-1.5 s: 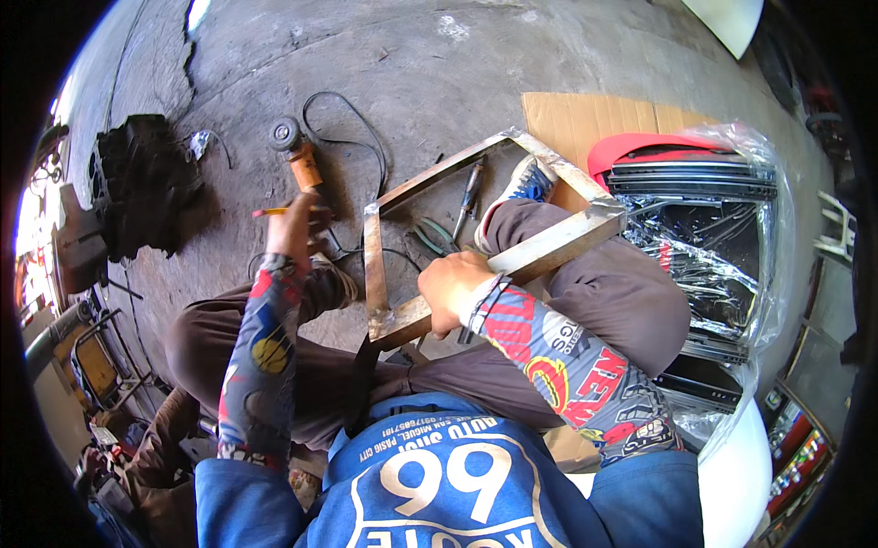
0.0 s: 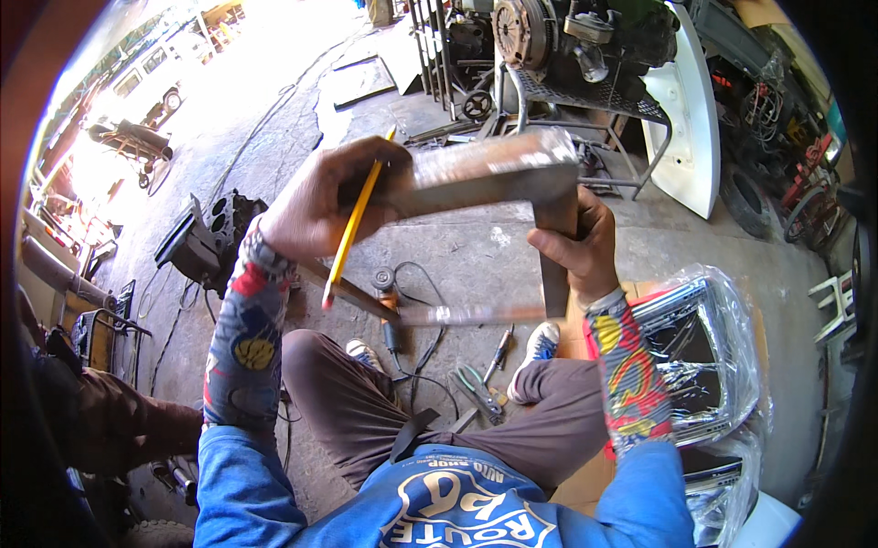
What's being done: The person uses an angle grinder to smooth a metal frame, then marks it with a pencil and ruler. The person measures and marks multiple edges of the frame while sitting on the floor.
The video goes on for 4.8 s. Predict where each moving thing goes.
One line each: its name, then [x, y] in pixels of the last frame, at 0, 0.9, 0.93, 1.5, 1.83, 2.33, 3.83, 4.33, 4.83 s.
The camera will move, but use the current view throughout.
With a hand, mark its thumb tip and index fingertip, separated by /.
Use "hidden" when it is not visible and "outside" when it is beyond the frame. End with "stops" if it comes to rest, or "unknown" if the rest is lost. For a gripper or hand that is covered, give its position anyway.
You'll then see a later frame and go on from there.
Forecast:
rectangular metal frame: [473, 178] [513, 284] [510, 297] [460, 388] [396, 361] [464, 384] [440, 389] [428, 387] [423, 387]
yellow pencil: [358, 216] [394, 276] [389, 287] [396, 395] [472, 386] [429, 393] [495, 341] [490, 346] [487, 357]
left hand: [389, 216]/[402, 161] [455, 243]/[438, 265] [451, 252]/[433, 276] [424, 363]/[413, 364] [476, 370]/[442, 368] [441, 359]/[433, 359] [537, 370]/[533, 368] stops
right hand: [527, 232]/[542, 213] [550, 246]/[570, 232] [545, 267]/[566, 248] [502, 405]/[523, 365] [548, 387]/[555, 357] [518, 375]/[518, 352] [485, 398]/[494, 370] [481, 398]/[494, 380] [468, 409]/[487, 377]

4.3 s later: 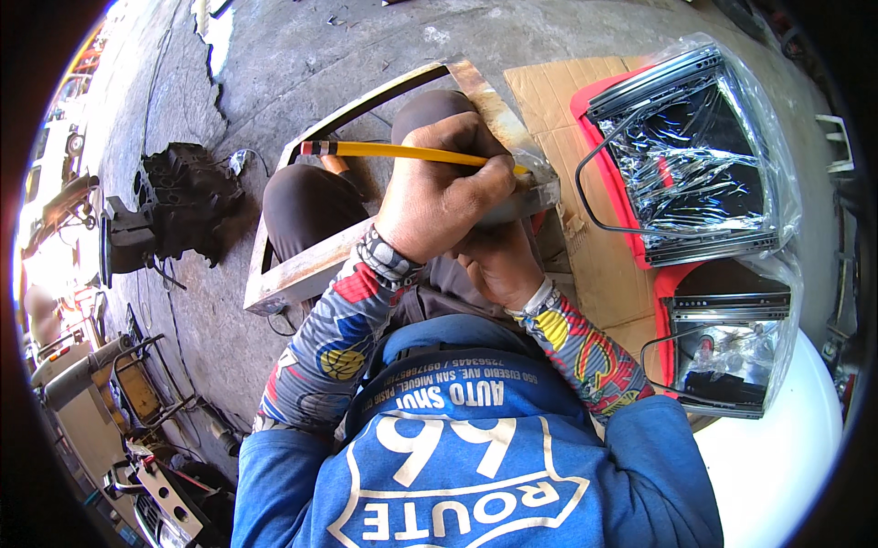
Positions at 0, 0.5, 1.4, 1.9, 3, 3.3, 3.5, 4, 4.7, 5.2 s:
rectangular metal frame: [359, 247] [361, 247] [358, 250] [358, 247] [356, 249] [359, 248] [359, 247] [359, 246] [357, 246] [423, 218]
yellow pencil: [416, 153] [415, 172] [417, 183] [418, 190] [413, 190] [414, 196] [411, 191] [420, 192] [410, 184] [264, 234]
left hand: [503, 172]/[498, 168] [506, 175]/[497, 175] [508, 182]/[502, 182] [509, 188]/[499, 187] [510, 187]/[502, 186] [508, 187]/[503, 184] [505, 184]/[497, 181] [513, 186]/[506, 180] [506, 180]/[493, 185] [302, 196]/[299, 184]
right hand: [442, 234]/[453, 201] [434, 253]/[445, 199] [434, 254]/[445, 201] [439, 247]/[446, 199] [437, 254]/[448, 200] [440, 248]/[446, 204] [439, 251]/[442, 208] [441, 253]/[442, 211] [446, 245]/[449, 204] [461, 193]/[468, 168]

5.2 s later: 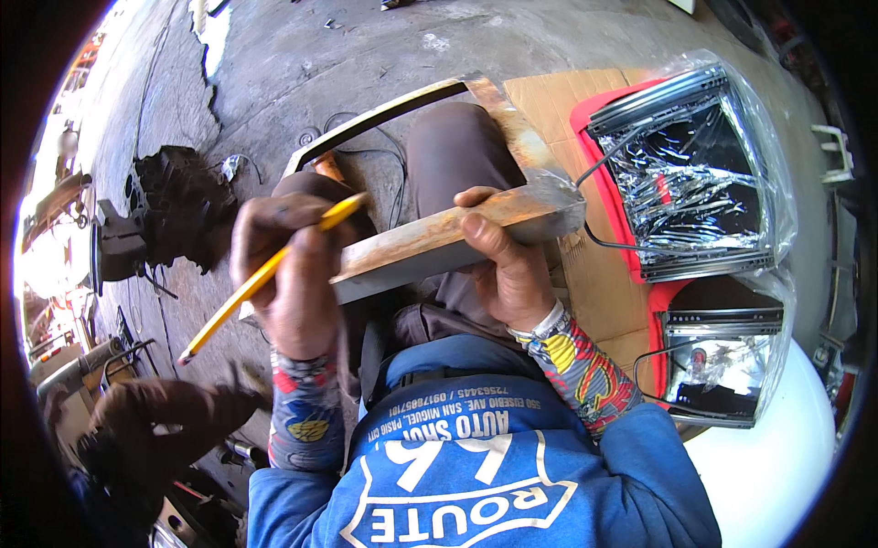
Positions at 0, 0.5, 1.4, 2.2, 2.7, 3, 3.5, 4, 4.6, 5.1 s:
rectangular metal frame: [432, 247] [422, 249] [457, 224] [452, 230] [451, 231] [451, 220] stops
yellow pencil: [270, 270] [188, 353] [227, 303] [232, 305] [231, 305] [219, 307] [218, 294] stops
left hand: [310, 230]/[306, 216] [201, 315]/[203, 305] [268, 286]/[279, 290] [285, 294]/[285, 288] [281, 288]/[283, 284] [253, 284]/[270, 290] [252, 279]/[273, 274] [255, 276]/[274, 275] [259, 272]/[275, 274] [258, 280]/[277, 283]
right hand: [473, 223]/[478, 195] [569, 197]/[542, 175] [578, 156]/[564, 145] [576, 162]/[564, 148] [576, 160]/[564, 149] [573, 152]/[561, 145] [569, 150]/[557, 143] [573, 152]/[559, 143] stops

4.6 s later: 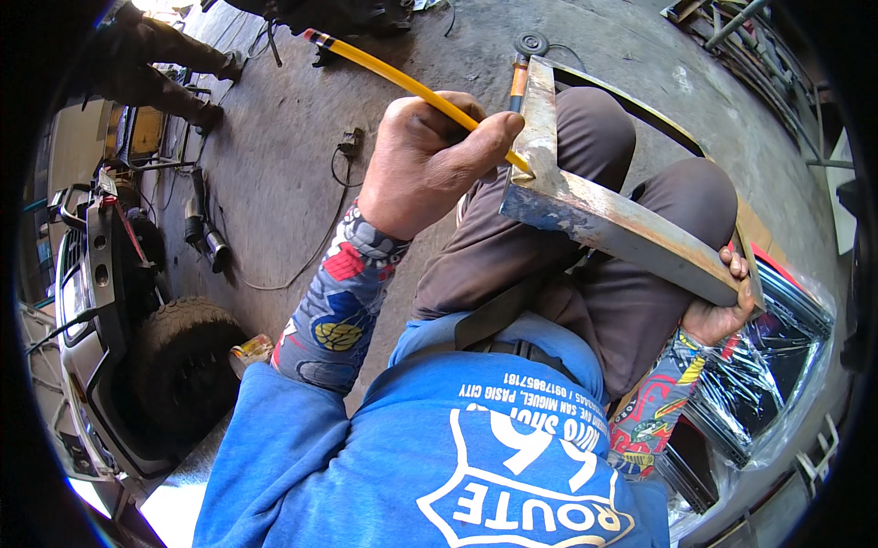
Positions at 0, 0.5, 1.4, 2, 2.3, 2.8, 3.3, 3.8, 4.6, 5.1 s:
rectangular metal frame: [627, 230] [624, 232] [622, 235] [624, 234] [624, 231] [624, 233] [624, 243] [595, 338] [613, 225] [508, 162]
yellow pencil: [427, 96] [423, 95] [424, 95] [429, 92] [426, 94] [430, 86] [503, 72] [520, 41] [398, 34] [288, 84]
left hand: [519, 124]/[510, 139] [518, 132]/[508, 150] [524, 134]/[501, 153] [528, 145]/[507, 150] [529, 140]/[509, 162] [503, 117]/[499, 142] [523, 84]/[535, 102] [532, 75]/[527, 100] [405, 63]/[402, 85] [309, 106]/[318, 105]
right hand: [749, 290]/[742, 270] [747, 292]/[742, 271] [747, 293]/[742, 273] [747, 292]/[742, 272] [746, 293]/[742, 272] [746, 293]/[742, 274] [744, 310]/[743, 289] [641, 424]/[671, 388] [595, 383]/[593, 376] [575, 313]/[566, 316]

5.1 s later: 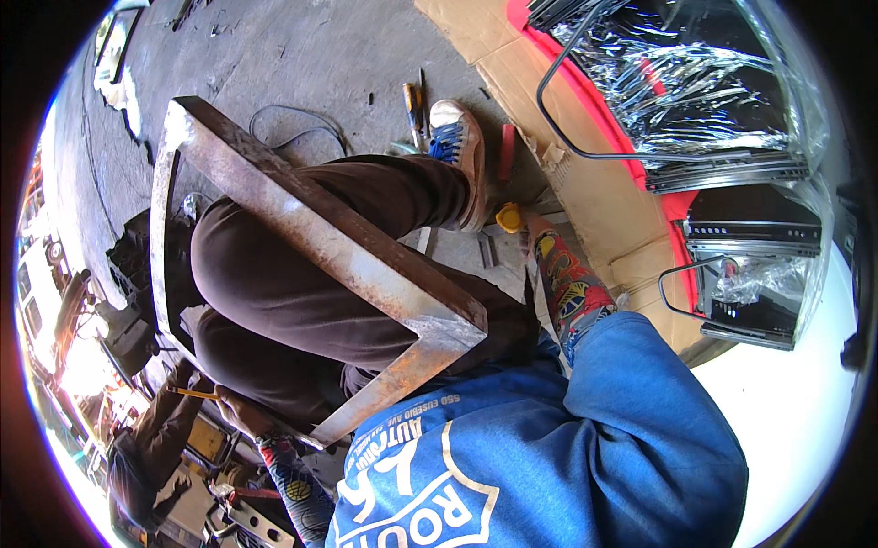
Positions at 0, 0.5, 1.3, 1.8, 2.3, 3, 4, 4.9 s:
rectangular metal frame: [322, 233] [316, 248] [302, 195] [285, 181] [282, 172] [353, 186] [438, 124] [199, 351]
yellow pencil: [199, 395] [200, 398] [172, 352] [157, 338] [155, 333] [185, 364] [160, 275] [138, 302]
long steel ruler: hidden hidden hidden [592, 313] [592, 313] [592, 313] [574, 349] [121, 157]
left hand: [216, 389]/[220, 375] [216, 393]/[222, 379] [190, 350]/[191, 341] [178, 334]/[182, 323] [177, 331]/[178, 318] [199, 357]/[217, 361] [176, 281]/[161, 264] [185, 351]/[176, 305]
right hand: [518, 218]/[517, 226] [513, 198]/[521, 196] [569, 300]/[571, 305] [565, 286]/[568, 301] [529, 320]/[537, 331] [551, 278]/[543, 281] [594, 456]/[585, 447] [334, 408]/[313, 373]

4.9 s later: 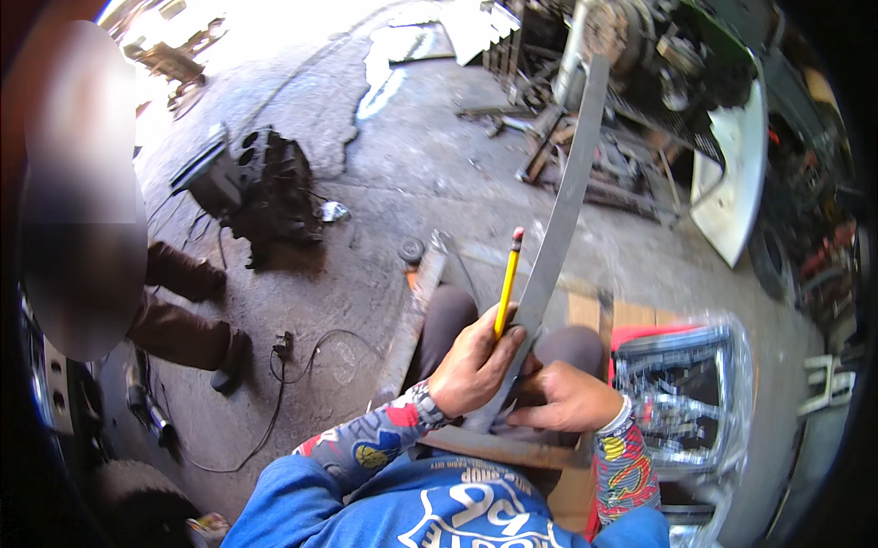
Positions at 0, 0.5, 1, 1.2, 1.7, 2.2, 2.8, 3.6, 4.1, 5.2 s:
rectangular metal frame: [418, 322] [507, 437] [499, 451] [495, 448] [496, 451] [508, 437] [460, 436] [469, 434] [466, 436] [455, 432]
yellow pencil: [508, 285] [374, 348] [389, 397] [405, 399] [395, 407] [399, 399] [394, 413] [381, 406] [381, 405] [385, 390]
long steel ruler: [556, 247] [426, 269] [449, 314] [481, 312] [473, 327] [468, 351] [444, 355] [457, 332] [457, 333] [443, 356]
left hand: [521, 335]/[523, 317] [388, 374]/[392, 365] [395, 413]/[392, 410] [408, 415]/[406, 410] [402, 422]/[397, 428] [403, 420]/[406, 420] [389, 432]/[392, 421] [391, 422]/[388, 426] [391, 420]/[390, 423] [395, 414]/[402, 415]
right hand: [520, 426]/[508, 406] [551, 281]/[554, 271] [601, 271]/[592, 255] [623, 281]/[615, 262] [581, 287]/[597, 250] [545, 245]/[576, 224] [455, 307]/[480, 236] [442, 327]/[473, 243] [443, 328]/[478, 243] [447, 342]/[479, 241]

